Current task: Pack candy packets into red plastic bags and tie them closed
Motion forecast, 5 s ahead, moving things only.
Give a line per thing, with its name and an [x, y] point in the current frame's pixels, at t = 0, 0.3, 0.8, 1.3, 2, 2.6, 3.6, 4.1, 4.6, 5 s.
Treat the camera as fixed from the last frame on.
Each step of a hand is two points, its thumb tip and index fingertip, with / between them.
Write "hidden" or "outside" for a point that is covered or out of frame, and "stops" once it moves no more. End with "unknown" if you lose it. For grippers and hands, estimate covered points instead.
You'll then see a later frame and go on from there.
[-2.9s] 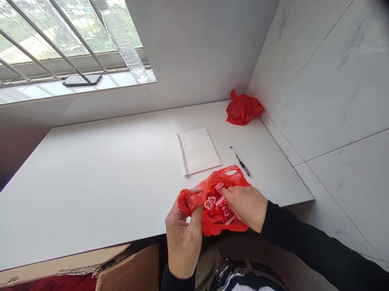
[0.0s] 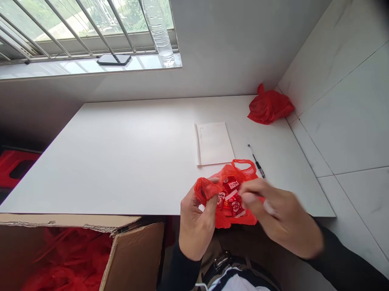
red plastic bag of candy packets: [228, 196] [227, 195] [230, 196] [230, 194] [229, 192] [234, 191] [230, 192] [231, 191] [238, 192] [245, 190]
left hand: [219, 190]/[219, 180] [216, 189]/[218, 181] [218, 189]/[220, 182] [219, 188]/[219, 181] [220, 186]/[220, 179] [221, 185]/[221, 180] [222, 185]/[222, 180] [221, 186]/[221, 179] [228, 201]/[227, 186] [211, 195]/[217, 202]

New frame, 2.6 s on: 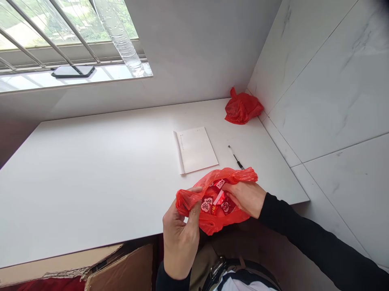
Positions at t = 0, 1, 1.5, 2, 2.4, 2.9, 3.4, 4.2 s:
red plastic bag of candy packets: [215, 201] [214, 200] [215, 200] [219, 201] [221, 201] [236, 226] [211, 221] [217, 216]
left hand: [200, 198]/[202, 191] [201, 198]/[202, 191] [200, 199]/[201, 191] [208, 215]/[206, 198] [187, 214]/[194, 220] [248, 230]/[243, 201] [202, 186]/[213, 190] [200, 207]/[207, 183]

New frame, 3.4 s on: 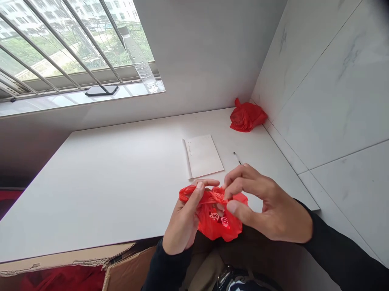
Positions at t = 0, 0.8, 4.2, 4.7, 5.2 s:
red plastic bag of candy packets: [246, 117] [246, 117] [246, 117] [239, 115] [230, 132]
left hand: [208, 185]/[218, 190] [207, 206]/[213, 183] unknown
right hand: [229, 202]/[228, 204] [220, 184]/[219, 190] [205, 193]/[206, 187] [235, 119]/[239, 116] [240, 121]/[242, 122]

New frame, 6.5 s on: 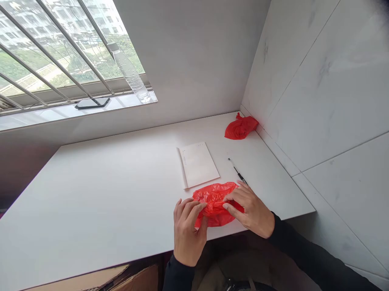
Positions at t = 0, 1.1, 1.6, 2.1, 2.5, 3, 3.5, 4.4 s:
red plastic bag of candy packets: [215, 204] [207, 210] [207, 206] [206, 210] [205, 211] [209, 213] stops
left hand: [203, 214]/[207, 206] [187, 228]/[193, 225] [207, 220]/[200, 224] [183, 228]/[178, 216] [186, 230]/[167, 210] [187, 229]/[167, 210] [193, 229]/[176, 210] [190, 231]/[169, 214]
right hand: [227, 205]/[227, 204] [223, 212]/[224, 218] [216, 211]/[210, 212] [212, 193]/[210, 199] [214, 210]/[209, 199] [229, 198]/[219, 193] [211, 192]/[206, 192] [210, 208]/[206, 197]

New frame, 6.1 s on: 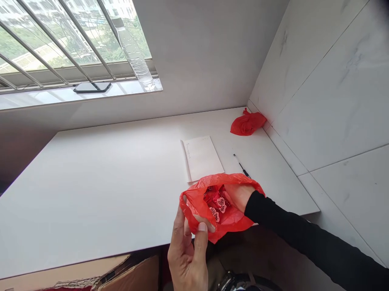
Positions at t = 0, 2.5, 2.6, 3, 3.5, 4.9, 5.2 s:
red plastic bag of candy packets: [218, 205] [218, 207] [218, 208] [221, 206] [229, 206] [257, 236] [248, 234]
left hand: [200, 219]/[181, 201] [202, 228]/[176, 209] [206, 233]/[179, 212] [206, 232]/[177, 211] [201, 230]/[178, 214] [258, 221]/[256, 240] [236, 200]/[233, 227]
right hand: [224, 188]/[222, 190] [221, 202]/[215, 195] [222, 202]/[216, 195] [228, 186]/[222, 192] [267, 209]/[254, 188] [242, 221]/[226, 209] [240, 197]/[235, 198]

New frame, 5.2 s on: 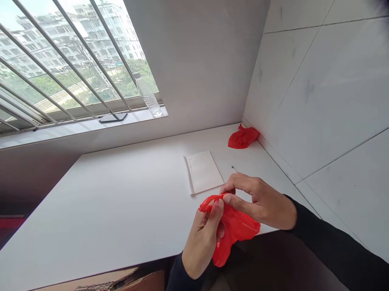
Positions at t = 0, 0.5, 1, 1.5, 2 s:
red plastic bag of candy packets: [232, 226] [224, 217] [219, 216] [224, 216] [222, 219]
left hand: [223, 200]/[223, 224] [216, 192]/[224, 196] [211, 209]/[217, 194] [204, 219]/[206, 195] [206, 223]/[197, 206]
right hand: [226, 198]/[223, 200] [226, 217]/[228, 207] [223, 208]/[213, 196] [229, 193]/[234, 201] [228, 204]/[229, 208]

